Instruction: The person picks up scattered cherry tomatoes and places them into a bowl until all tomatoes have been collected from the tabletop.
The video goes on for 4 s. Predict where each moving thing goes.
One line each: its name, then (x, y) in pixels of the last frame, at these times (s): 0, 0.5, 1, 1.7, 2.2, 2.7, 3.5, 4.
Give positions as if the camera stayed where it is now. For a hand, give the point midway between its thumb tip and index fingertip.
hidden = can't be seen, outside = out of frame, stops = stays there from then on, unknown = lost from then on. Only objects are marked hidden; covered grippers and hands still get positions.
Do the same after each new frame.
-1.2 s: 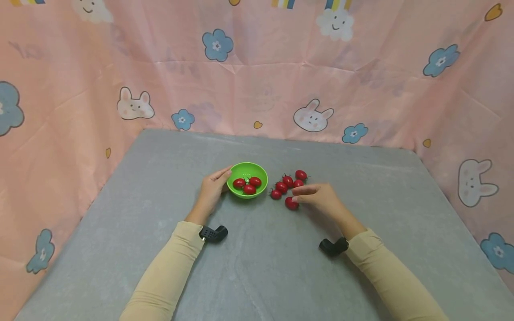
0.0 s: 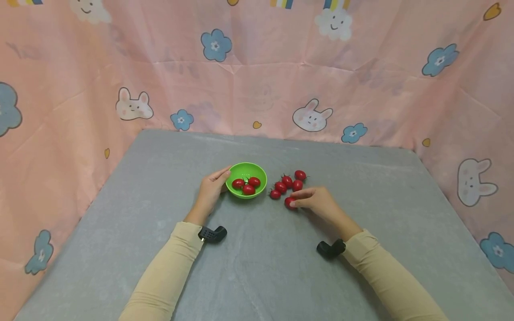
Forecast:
red cherry tomato: (290, 203) (286, 192) (273, 184) (255, 174) (245, 179) (241, 186) (238, 189) (238, 189)
right hand: (297, 198) (293, 190) (281, 181) (262, 172) (251, 177) (246, 182) (275, 165) (298, 164)

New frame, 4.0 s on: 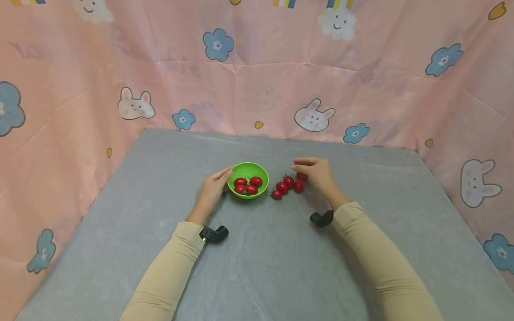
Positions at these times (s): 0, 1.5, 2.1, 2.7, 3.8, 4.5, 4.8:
red cherry tomato: (302, 176) (301, 173) (279, 164) (265, 161) (250, 170) (247, 173) (247, 173)
right hand: (300, 164) (308, 170) (286, 162) (272, 159) (255, 169) (256, 168) (269, 162)

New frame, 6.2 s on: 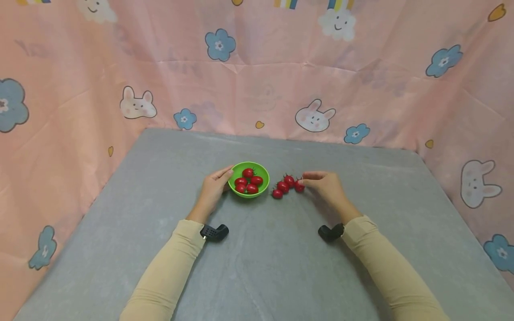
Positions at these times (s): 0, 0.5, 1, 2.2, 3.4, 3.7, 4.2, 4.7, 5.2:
red cherry tomato: (300, 186) (299, 186) (297, 176) (253, 168) (249, 178) stops
right hand: (308, 178) (305, 181) (303, 172) (258, 167) (252, 174) (268, 164) (295, 168) (300, 175) (297, 176)

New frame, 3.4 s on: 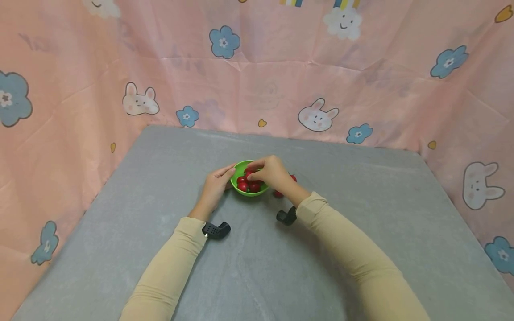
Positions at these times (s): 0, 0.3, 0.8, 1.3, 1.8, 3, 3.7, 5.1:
red cherry tomato: (293, 178) (293, 178) (293, 178) (293, 178) (291, 180) (267, 166) (261, 169) (261, 170)
right hand: (254, 172) (271, 163) (298, 167) (303, 174) (299, 176) (274, 163) (266, 168) (293, 177)

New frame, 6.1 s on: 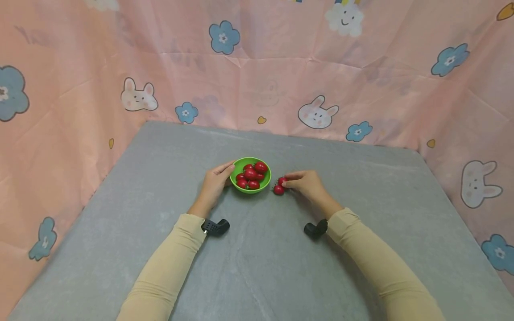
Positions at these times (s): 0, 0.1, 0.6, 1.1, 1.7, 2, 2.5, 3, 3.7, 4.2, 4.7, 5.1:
red cherry tomato: (283, 182) (283, 182) (279, 168) (267, 163) (250, 162) (245, 165) (242, 166) stops
right hand: (291, 180) (291, 179) (287, 168) (274, 160) (257, 161) (252, 163) (248, 165) (251, 161) (282, 172) (285, 186) stops

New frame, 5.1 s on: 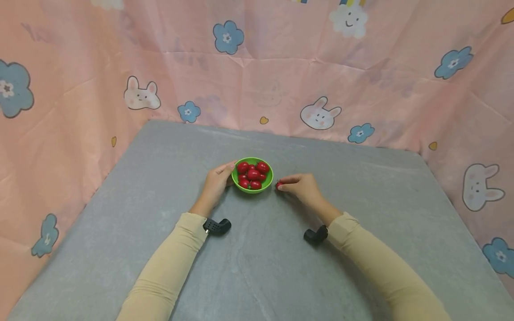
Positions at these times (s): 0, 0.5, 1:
red cherry tomato: (280, 185) (277, 172) (259, 180)
right hand: (285, 184) (283, 170) (263, 178)

